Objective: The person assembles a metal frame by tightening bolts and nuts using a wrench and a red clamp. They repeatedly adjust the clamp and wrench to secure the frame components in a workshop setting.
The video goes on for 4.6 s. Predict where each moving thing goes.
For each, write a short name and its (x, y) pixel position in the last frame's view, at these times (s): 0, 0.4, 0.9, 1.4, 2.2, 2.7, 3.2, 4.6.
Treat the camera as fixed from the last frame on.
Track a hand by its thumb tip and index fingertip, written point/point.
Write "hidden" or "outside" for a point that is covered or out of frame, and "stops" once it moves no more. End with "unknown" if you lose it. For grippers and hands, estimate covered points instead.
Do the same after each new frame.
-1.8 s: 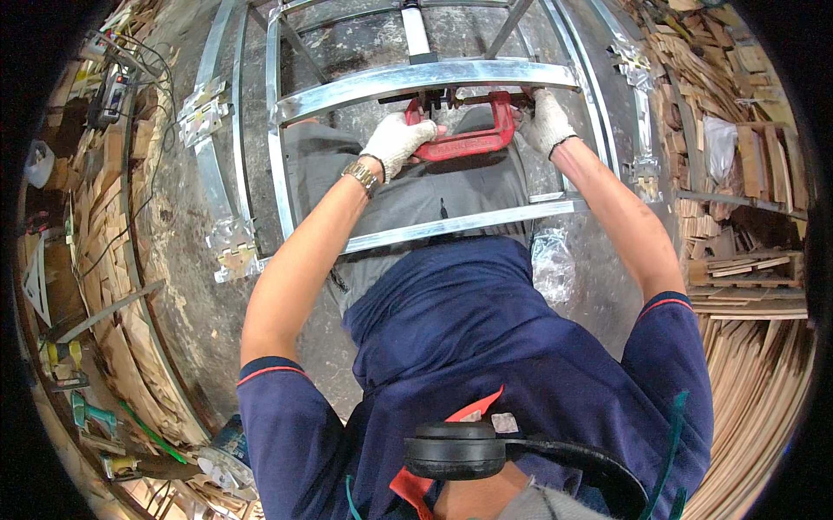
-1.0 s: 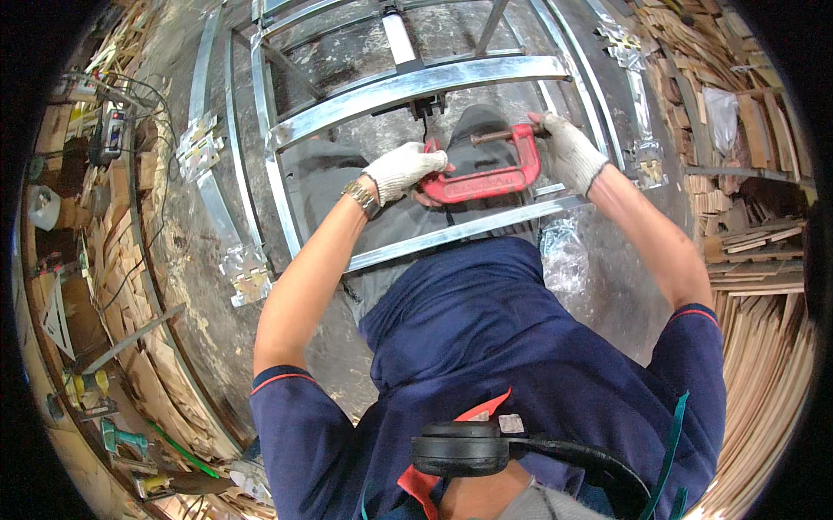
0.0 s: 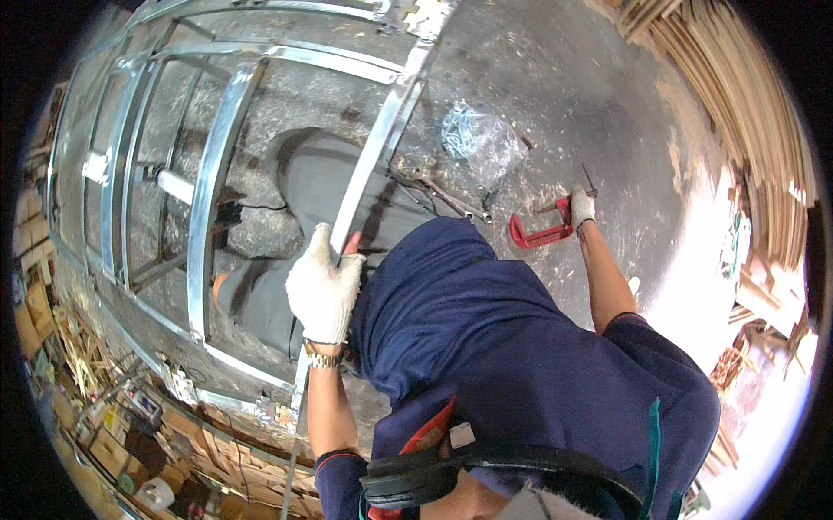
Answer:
steel combination wrench: (445, 199) (445, 199) hidden hidden (265, 288) (229, 261) (286, 269) (295, 247)
steel combination wrench: (461, 201) (461, 201) (469, 186) (485, 157) (272, 379) (257, 181) (320, 189) (298, 162)
left hand: (356, 237)/(329, 235) (352, 237)/(328, 247) (359, 235)/(334, 242) (366, 229)/(340, 240) (338, 316)/(315, 307) (231, 269)/(236, 247) (254, 229)/(260, 231) (243, 226)/(246, 220)
right hand: (574, 185)/(568, 196) (501, 191)/(509, 185) (443, 196)/(440, 170) (495, 140)/(496, 138) (256, 256)/(277, 280) (294, 170)/(286, 147) (380, 125)/(375, 130) (295, 151)/(302, 138)

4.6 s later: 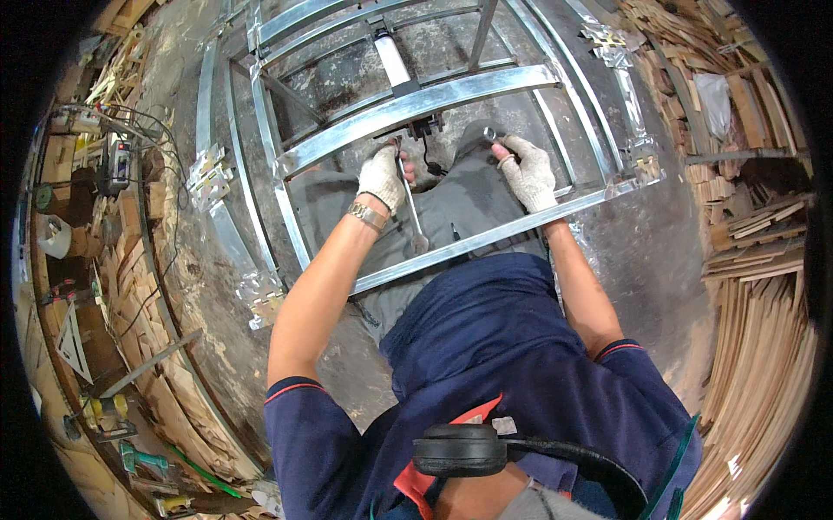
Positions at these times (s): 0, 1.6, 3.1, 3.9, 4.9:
steel combination wrench: (410, 200) (431, 191) (401, 203) (421, 194) (425, 189)
steel combination wrench: (518, 161) (481, 129) (478, 121) (485, 126) (456, 141)
left hand: (392, 144)/(397, 143) (407, 138)/(411, 145) (416, 147)/(403, 160) (414, 152)/(418, 160) (420, 163)/(412, 164)
right hand: (498, 148)/(505, 145) (468, 117)/(464, 121) (464, 104)/(462, 106) (475, 115)/(471, 114) (449, 139)/(441, 116)

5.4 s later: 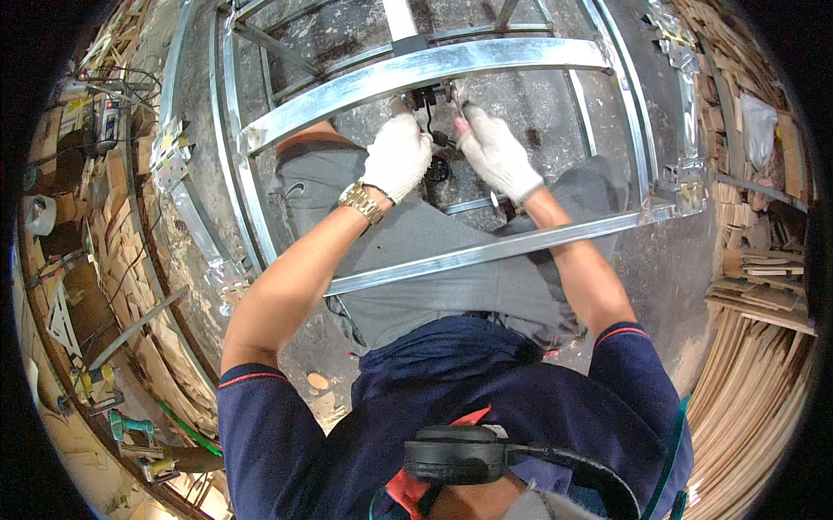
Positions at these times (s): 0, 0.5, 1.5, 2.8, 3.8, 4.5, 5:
steel combination wrench: (474, 149) (491, 138) (498, 141) (477, 160) (480, 130) (489, 154) (478, 130)
left hand: (421, 133)/(411, 133) (417, 133)/(405, 131) (420, 135)/(412, 137) (426, 131)/(412, 132) (415, 127)/(408, 131) (413, 130)/(402, 119) (420, 128)/(411, 116)
right hand: (457, 123)/(466, 121) (474, 113)/(480, 110) (490, 106)/(491, 109) (466, 112)/(452, 123) (466, 111)/(462, 94) (487, 106)/(467, 121) (466, 109)/(468, 97)

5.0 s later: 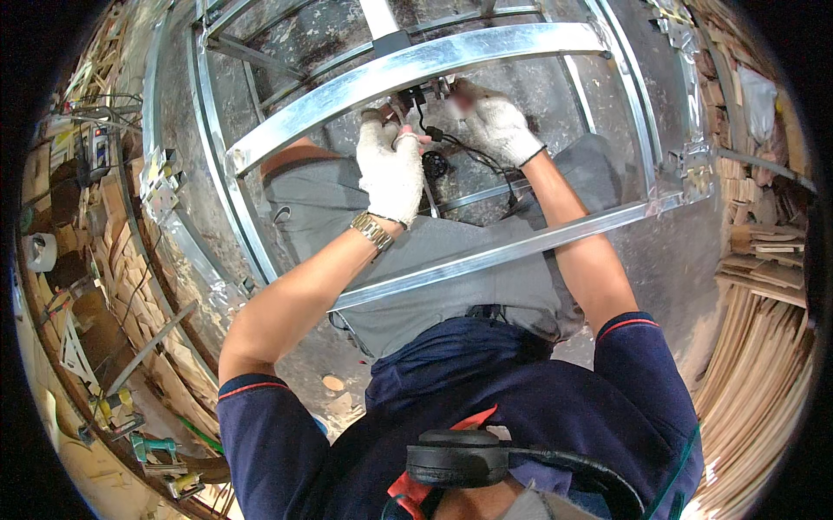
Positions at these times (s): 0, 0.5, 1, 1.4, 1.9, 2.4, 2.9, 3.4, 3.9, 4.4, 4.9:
steel combination wrench: (420, 169) (421, 166) (420, 163) (419, 158) (414, 152) (415, 155) (415, 158) (419, 149) stops
steel combination wrench: (471, 123) (470, 131) (473, 130) (468, 123) (466, 121) (470, 126) (481, 144) (474, 124) (480, 148) (471, 111) (476, 142)
left hand: (410, 129)/(399, 117) (411, 131)/(398, 115) (404, 135)/(395, 120) (414, 132)/(400, 115) (416, 135)/(400, 123) (424, 135)/(400, 113) (424, 136)/(400, 118) (429, 133)/(407, 117) (430, 137)/(405, 117) (437, 136)/(407, 122) (430, 139)/(407, 124)
right hand: (456, 103)/(457, 90) (452, 111)/(452, 105) (458, 104)/(457, 100) (445, 101)/(444, 84) (447, 98)/(446, 84) (447, 102)/(448, 89) (464, 103)/(457, 115) (454, 103)/(456, 93) (459, 104)/(456, 119) (457, 103)/(447, 80) (463, 105)/(456, 111)

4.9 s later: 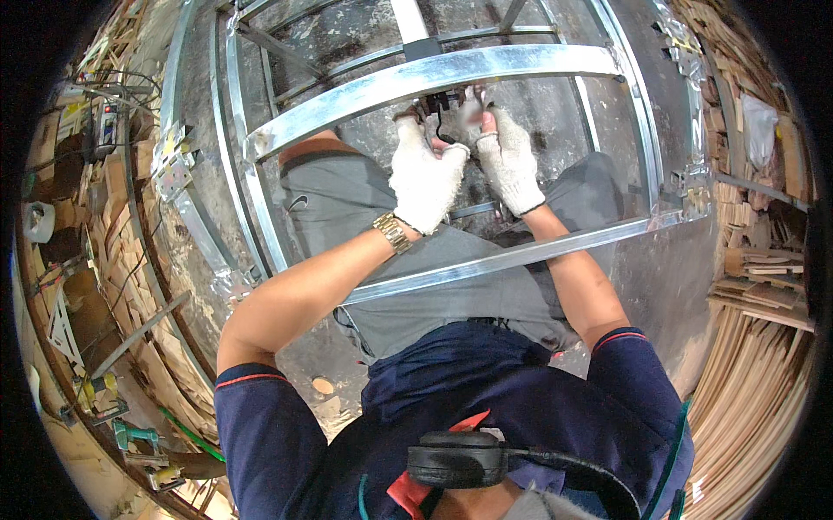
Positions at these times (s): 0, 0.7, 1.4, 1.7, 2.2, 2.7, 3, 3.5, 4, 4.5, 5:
steel combination wrench: (491, 153) (487, 123) (503, 150) (484, 132) (502, 159) (484, 133) (484, 128) (488, 162) (486, 122) (480, 119) (492, 160)
right hand: (483, 117)/(474, 122) (468, 110)/(465, 88) (488, 115)/(486, 117) (470, 116)/(470, 103) (488, 113)/(480, 124) (471, 119)/(467, 102) (462, 118)/(464, 96) (477, 124)/(474, 131) (464, 112)/(467, 93) (466, 109)/(463, 93) (476, 121)/(468, 130)

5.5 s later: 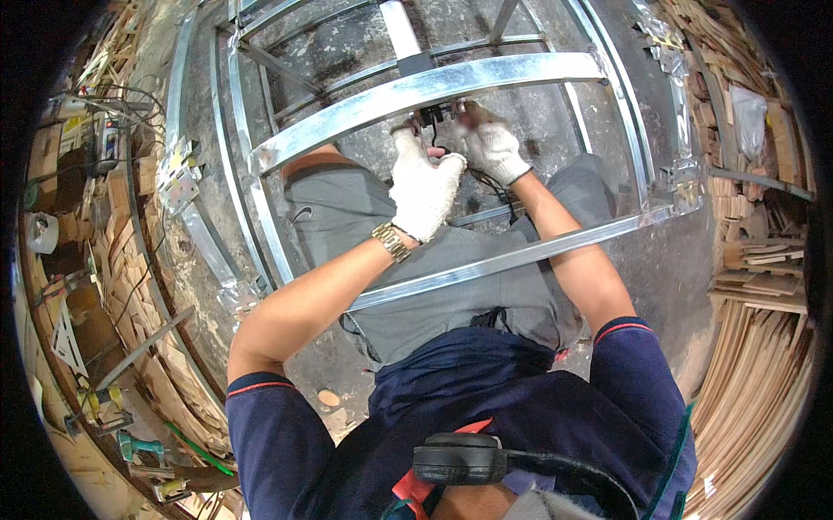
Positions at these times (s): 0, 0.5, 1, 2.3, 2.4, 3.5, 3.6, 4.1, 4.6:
steel combination wrench: (431, 162) (431, 161) (430, 164) (430, 168) (431, 168) (428, 149) (429, 152) (422, 158) (417, 153)
steel combination wrench: (476, 140) (475, 140) (488, 156) (487, 172) (489, 172) (486, 154) (481, 156) (478, 139) (469, 125)
left hand: (452, 158)/(418, 134) (450, 154)/(423, 134) (451, 155)/(418, 131) (449, 161)/(423, 140) (450, 162)/(424, 141) (427, 147)/(424, 126) (425, 152)/(418, 129) stops
right hand: (454, 126)/(460, 106) (459, 125)/(461, 107) (475, 125)/(469, 132) (470, 126)/(470, 135) (469, 127)/(470, 134) (470, 126)/(469, 132) (467, 126)/(466, 133) (462, 122)/(463, 113) (453, 120)/(451, 103)

